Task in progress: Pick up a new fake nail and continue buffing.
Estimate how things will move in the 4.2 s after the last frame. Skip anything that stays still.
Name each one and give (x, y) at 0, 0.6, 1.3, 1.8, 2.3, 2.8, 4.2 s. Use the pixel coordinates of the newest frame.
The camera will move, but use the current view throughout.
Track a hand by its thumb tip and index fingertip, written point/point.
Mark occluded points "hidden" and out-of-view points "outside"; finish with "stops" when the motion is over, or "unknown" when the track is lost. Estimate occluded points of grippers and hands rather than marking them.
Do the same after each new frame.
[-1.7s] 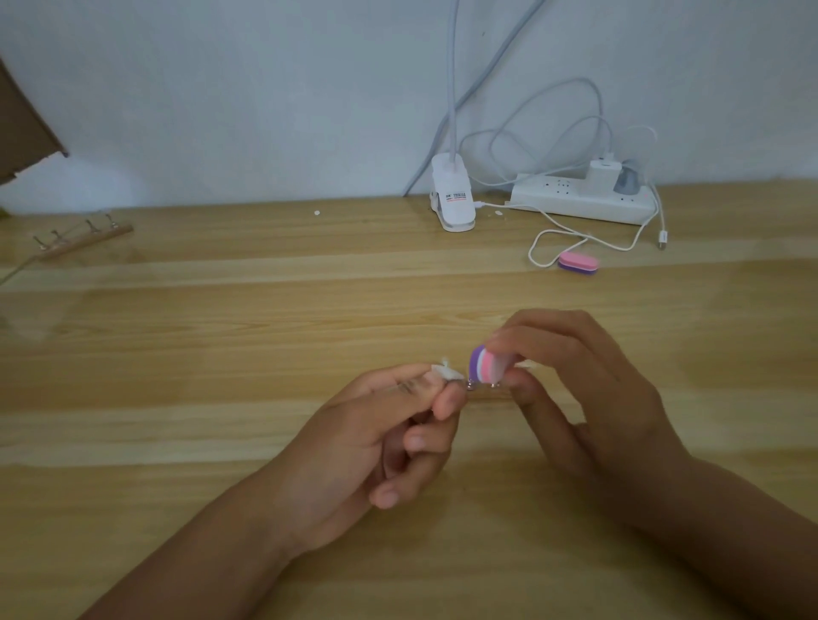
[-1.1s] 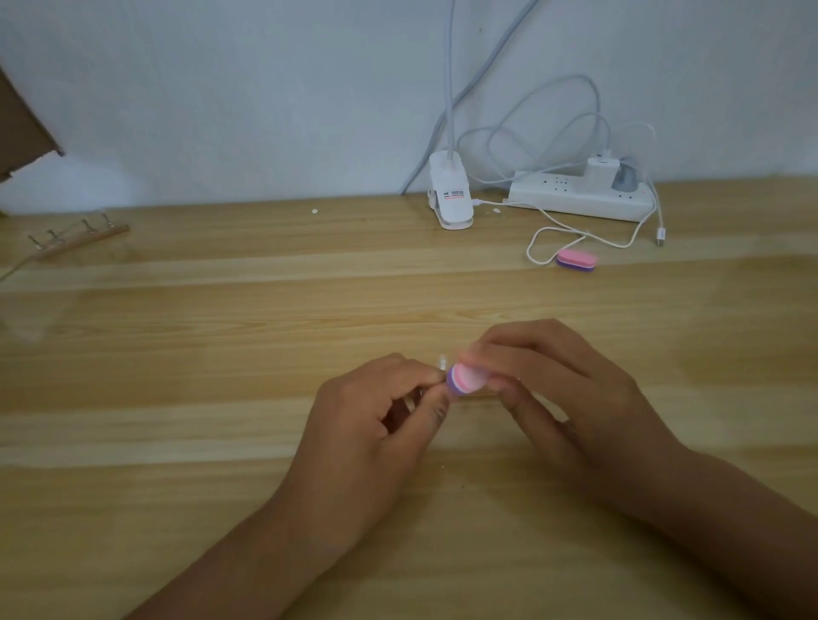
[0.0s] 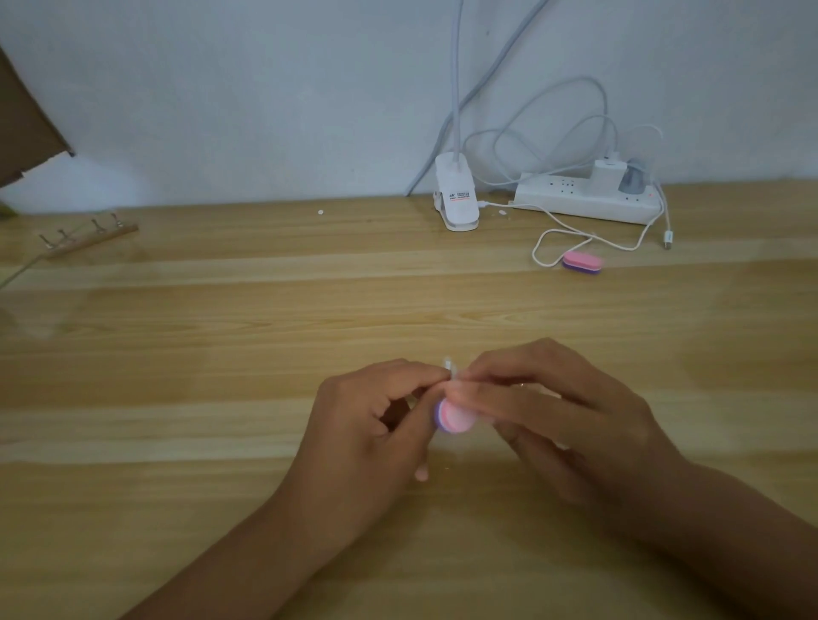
pink and purple nail buffer: (455, 414) (460, 408) (454, 404) (476, 384) (457, 418) (461, 408) (476, 376)
left hand: (455, 385)/(470, 391) (451, 372)/(477, 386) (470, 391)/(482, 390) (476, 403)/(487, 403) (471, 399)/(487, 407) (462, 394)/(486, 413) (456, 388)/(472, 411)
right hand: (494, 391)/(456, 370) (499, 376)/(462, 362) (494, 385)/(460, 360) (510, 366)/(476, 351) (501, 386)/(460, 373) (500, 383)/(468, 363) (510, 367)/(478, 348)

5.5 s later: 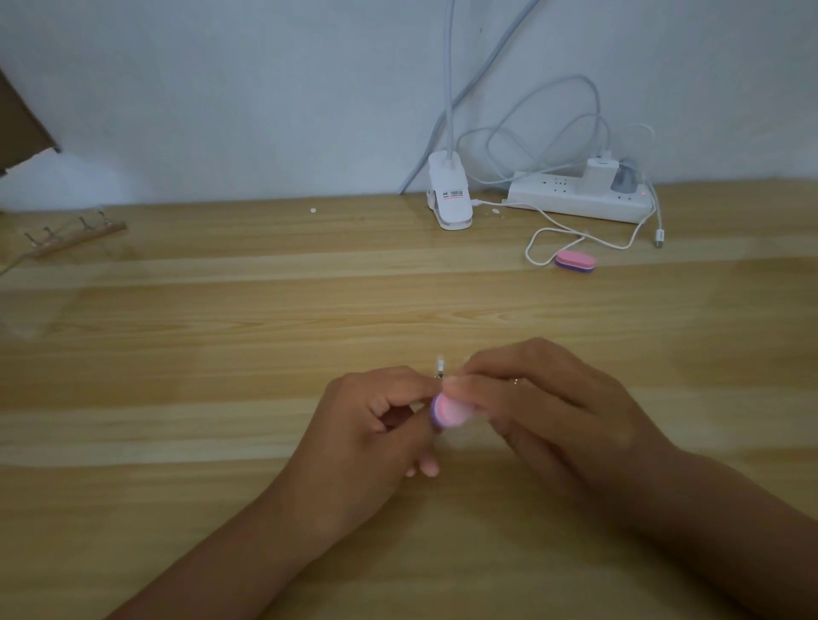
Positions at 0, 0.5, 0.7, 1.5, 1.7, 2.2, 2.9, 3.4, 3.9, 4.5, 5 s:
pink and purple nail buffer: (451, 409) (480, 384) (462, 416) (458, 415) (490, 367) (454, 423) (476, 379) (463, 399) (456, 413) (456, 420) (471, 385)
left hand: (469, 402)/(482, 407) (462, 401)/(478, 395) (454, 404)/(480, 403) (454, 383)/(476, 407) (448, 386)/(469, 414) (454, 398)/(484, 409) (446, 381)/(465, 414) (453, 385)/(475, 422) (454, 388)/(463, 440) (459, 389)/(452, 439) (460, 385)/(454, 432)
right hand: (490, 380)/(453, 363) (511, 367)/(475, 350) (503, 386)/(462, 372) (500, 384)/(465, 368) (525, 352)/(497, 332) (492, 394)/(457, 377) (504, 373)/(478, 348) (492, 387)/(463, 365) (490, 387)/(463, 368) (494, 393)/(459, 374) (501, 376)/(474, 351)

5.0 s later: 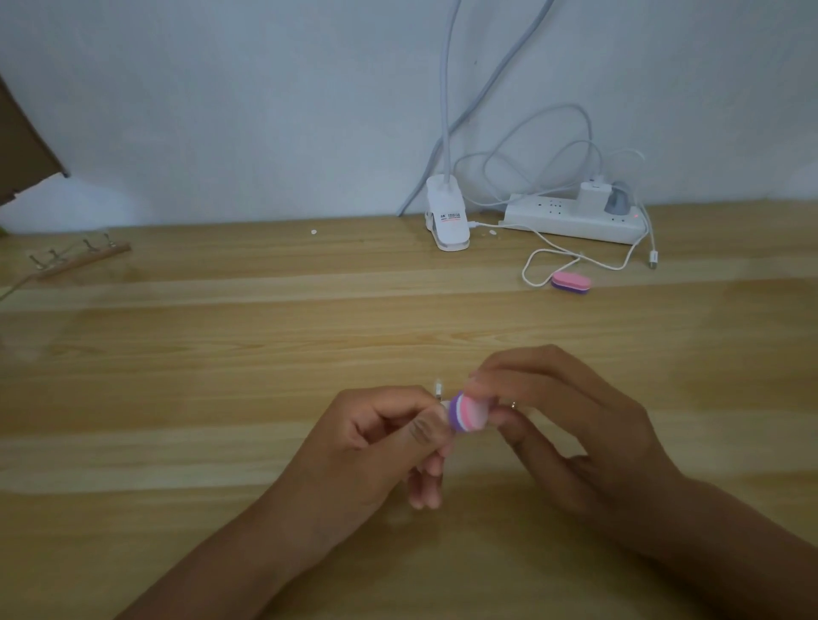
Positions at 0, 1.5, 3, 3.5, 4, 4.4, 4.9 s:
pink and purple nail buffer: (468, 412) (472, 409) (482, 380) (484, 378) (478, 386) (489, 365) (451, 422)
fake nail on metal stand: (446, 407) (449, 431) (408, 383) (407, 389) (393, 423) stops
fake nail on metal stand: (437, 390) (437, 390) (437, 390) (437, 390) (423, 417) (433, 414) hidden
left hand: (458, 413)/(452, 460) (463, 431)/(466, 436) (403, 386)/(417, 389) (425, 405)/(425, 385) (438, 425)/(435, 415) (434, 408)/(440, 403) (455, 409)/(456, 413)
right hand: (498, 402)/(471, 377) (504, 397)/(466, 389) (512, 380)/(492, 356) (506, 382)/(486, 360) (496, 390)/(472, 371) (505, 374)/(486, 348) (484, 403)/(454, 383)

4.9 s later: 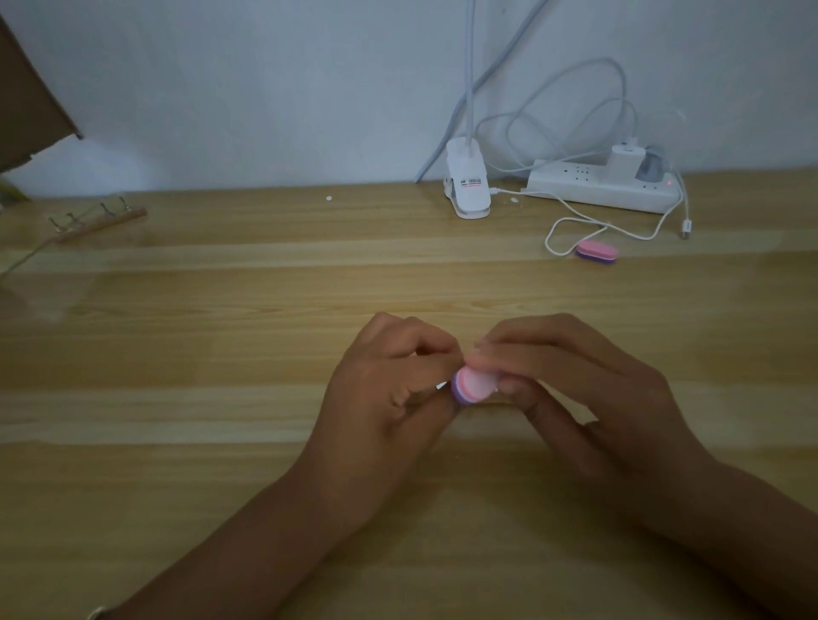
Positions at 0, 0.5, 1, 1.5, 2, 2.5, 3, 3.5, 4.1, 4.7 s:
pink and purple nail buffer: (473, 385) (486, 364) (484, 367) (479, 386) (467, 398) (521, 316) (488, 363) (477, 390) (494, 355) (482, 370)
left hand: (477, 371)/(477, 376) (478, 363)/(484, 360) (463, 366)/(477, 357) (472, 368)/(481, 356) (476, 372)/(489, 353) (473, 367)/(481, 361) (472, 370)/(478, 365) (482, 373)/(490, 370) (486, 380)/(487, 393) (483, 368)/(499, 375)
right hand: (507, 367)/(477, 345) (521, 358)/(490, 334) (521, 358)/(487, 334) (522, 368)/(480, 350) (506, 373)/(472, 354) (542, 324)/(529, 292) (521, 359)/(489, 330) (511, 368)/(477, 344) (524, 348)/(496, 317) (519, 358)/(487, 329)

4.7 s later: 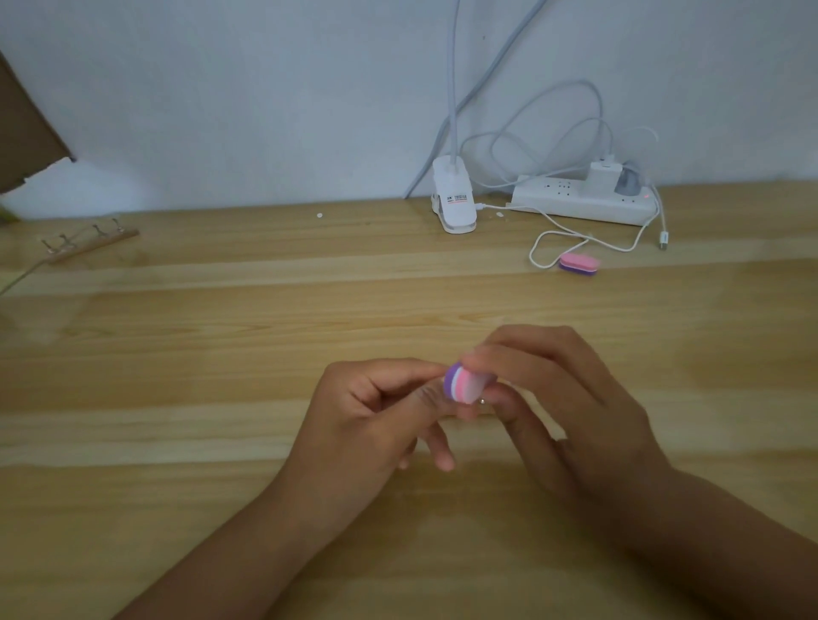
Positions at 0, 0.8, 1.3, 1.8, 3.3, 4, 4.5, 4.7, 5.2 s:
pink and purple nail buffer: (465, 384) (459, 410) (477, 383) (468, 387) (462, 388) (559, 343) (550, 369) (553, 370) (556, 365)
fake nail on metal stand: hidden hidden hidden hidden hidden (469, 377) (470, 383) (472, 391) (480, 398)
left hand: (465, 383)/(481, 388) (471, 400)/(485, 412) (456, 389)/(477, 408) (461, 391)/(467, 379) (457, 378)/(471, 373) (461, 385)/(473, 384) (461, 384)/(478, 388) (466, 390)/(482, 393) (477, 400)/(490, 399)
right hand: (500, 371)/(469, 344) (496, 381)/(464, 359) (510, 367)/(477, 342) (513, 365)/(475, 339) (498, 372)/(467, 342) (558, 324)/(532, 348) (486, 386)/(466, 361) (487, 394)/(471, 375) (479, 425)/(480, 392)

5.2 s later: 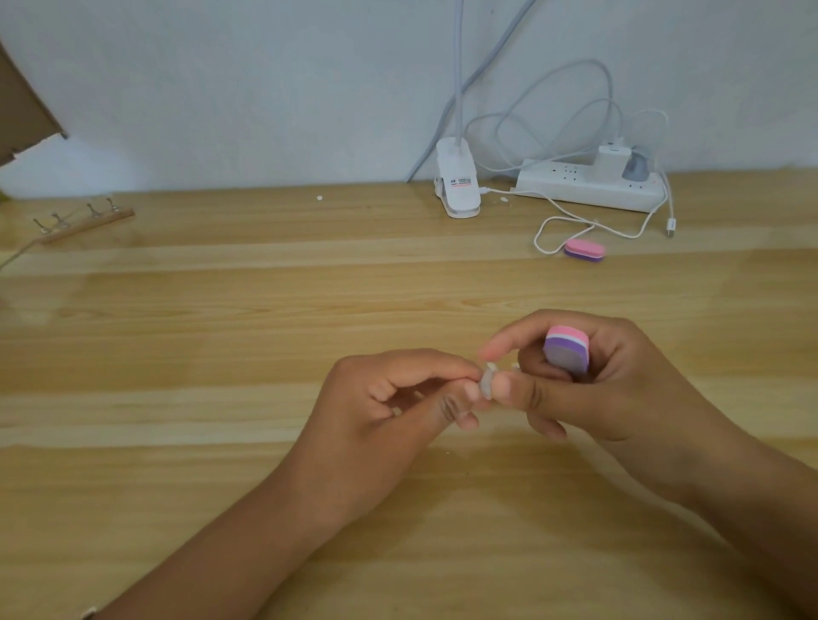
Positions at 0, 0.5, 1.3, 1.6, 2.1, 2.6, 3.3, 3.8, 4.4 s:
pink and purple nail buffer: (566, 349) (578, 380) (582, 382) (583, 376) (470, 382) (474, 371) (508, 332) (497, 360) (500, 363)
fake nail on metal stand: (487, 382) (478, 379) (484, 377) (482, 376) (470, 405) (467, 397) (475, 360) (474, 372) (472, 365)
left hand: (484, 384)/(497, 383) (478, 383)/(485, 376) (494, 413)/(488, 351) (495, 410)/(486, 338) (488, 412)/(483, 364) (495, 421)/(472, 362) (480, 382)/(487, 341) (480, 383)/(492, 346) (475, 369)/(489, 346)
right hand: (487, 409)/(487, 375) (490, 392)/(488, 376) (493, 379)/(483, 348) (486, 379)/(484, 359) (492, 374)/(461, 342) (501, 367)/(479, 330) (517, 345)/(518, 307) (512, 354)/(498, 319) (517, 357)/(501, 325)

